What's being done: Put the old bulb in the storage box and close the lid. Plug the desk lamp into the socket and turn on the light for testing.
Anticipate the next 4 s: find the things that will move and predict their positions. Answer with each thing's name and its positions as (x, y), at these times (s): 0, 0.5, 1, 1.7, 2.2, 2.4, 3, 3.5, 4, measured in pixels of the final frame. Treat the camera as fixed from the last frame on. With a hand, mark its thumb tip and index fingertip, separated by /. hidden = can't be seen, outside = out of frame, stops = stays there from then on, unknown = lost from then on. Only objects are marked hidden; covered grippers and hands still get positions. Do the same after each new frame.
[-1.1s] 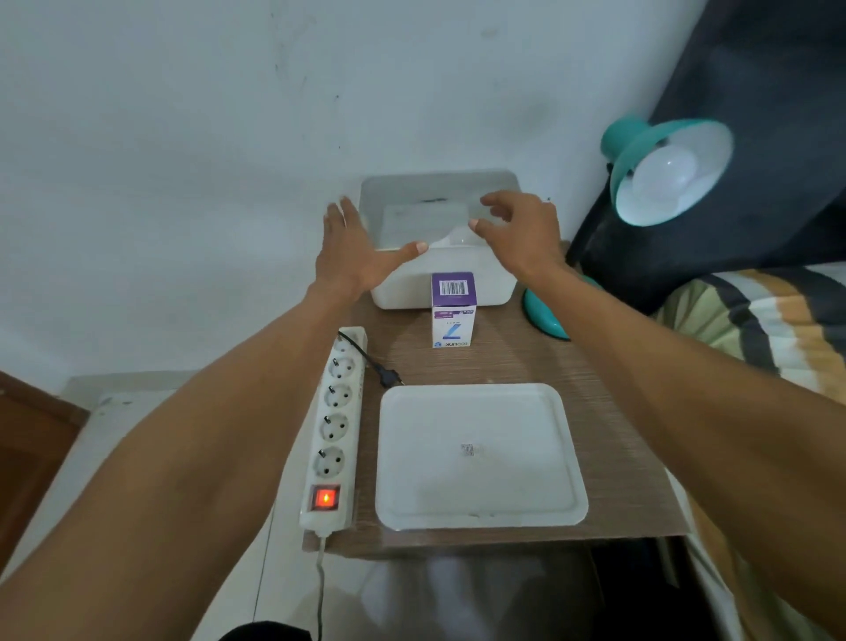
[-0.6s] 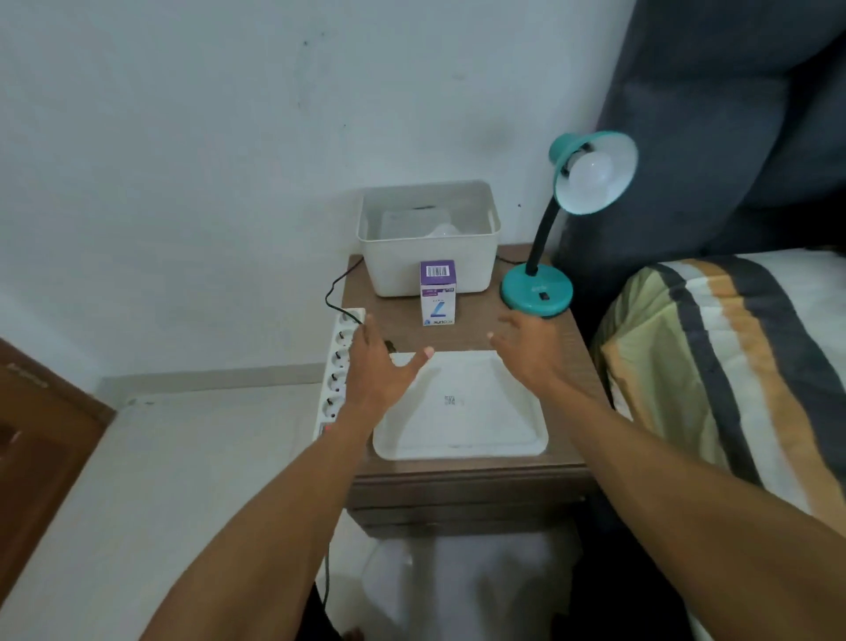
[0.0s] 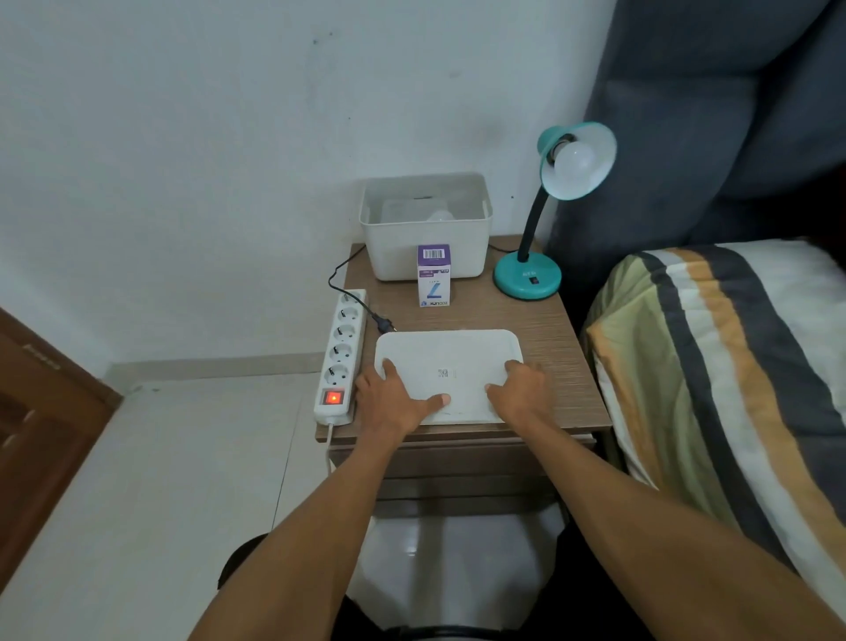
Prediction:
white plastic box lid: (448, 375) (448, 330) (426, 211) (424, 192) stops
left hand: (447, 393)/(384, 358) (443, 353)/(380, 310) (421, 230)/(362, 208) (420, 202)/(377, 201) (419, 208)/(377, 205) (419, 207)/(375, 202) (382, 243)/(348, 222) (377, 348)/(335, 303) (370, 362)/(328, 310)
right hand: (489, 382)/(508, 366) (481, 339)/(514, 309) (459, 217)/(495, 191) (452, 197)/(474, 193) (450, 201)/(469, 200) (450, 199)/(474, 192) (444, 202)/(453, 195) (385, 310)/(387, 306) (370, 321)/(374, 318)

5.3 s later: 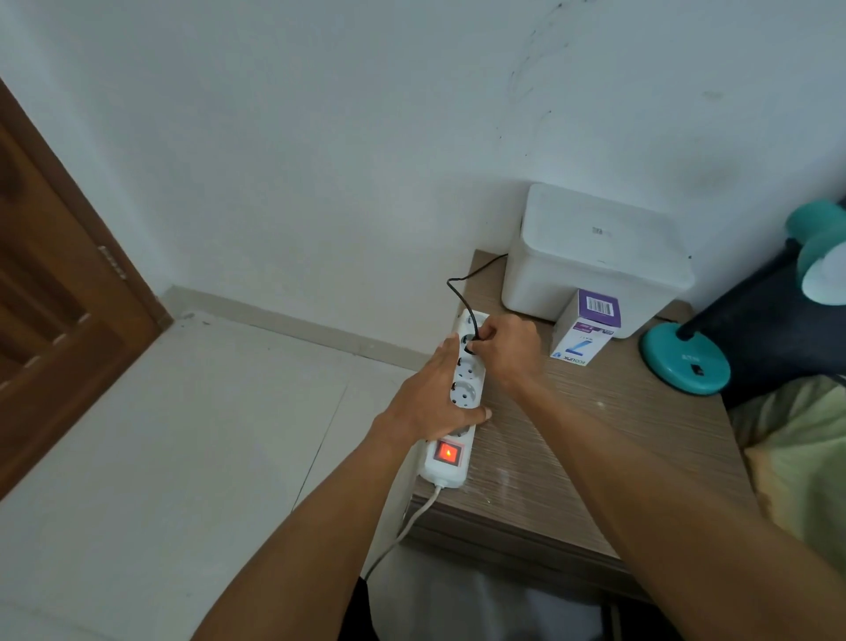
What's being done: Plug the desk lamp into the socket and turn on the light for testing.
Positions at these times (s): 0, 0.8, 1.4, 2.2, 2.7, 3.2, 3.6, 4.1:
left hand: (495, 414)/(461, 335) (491, 405)/(456, 336) (660, 441)/(641, 401) (682, 389)/(668, 355) stops
right hand: (473, 344)/(479, 348) (512, 371)/(511, 365) (688, 441)/(693, 420) (692, 398)/(705, 370) (691, 399)/(704, 370) (693, 399)/(705, 370) (690, 402)/(704, 372) (693, 401)/(699, 376)

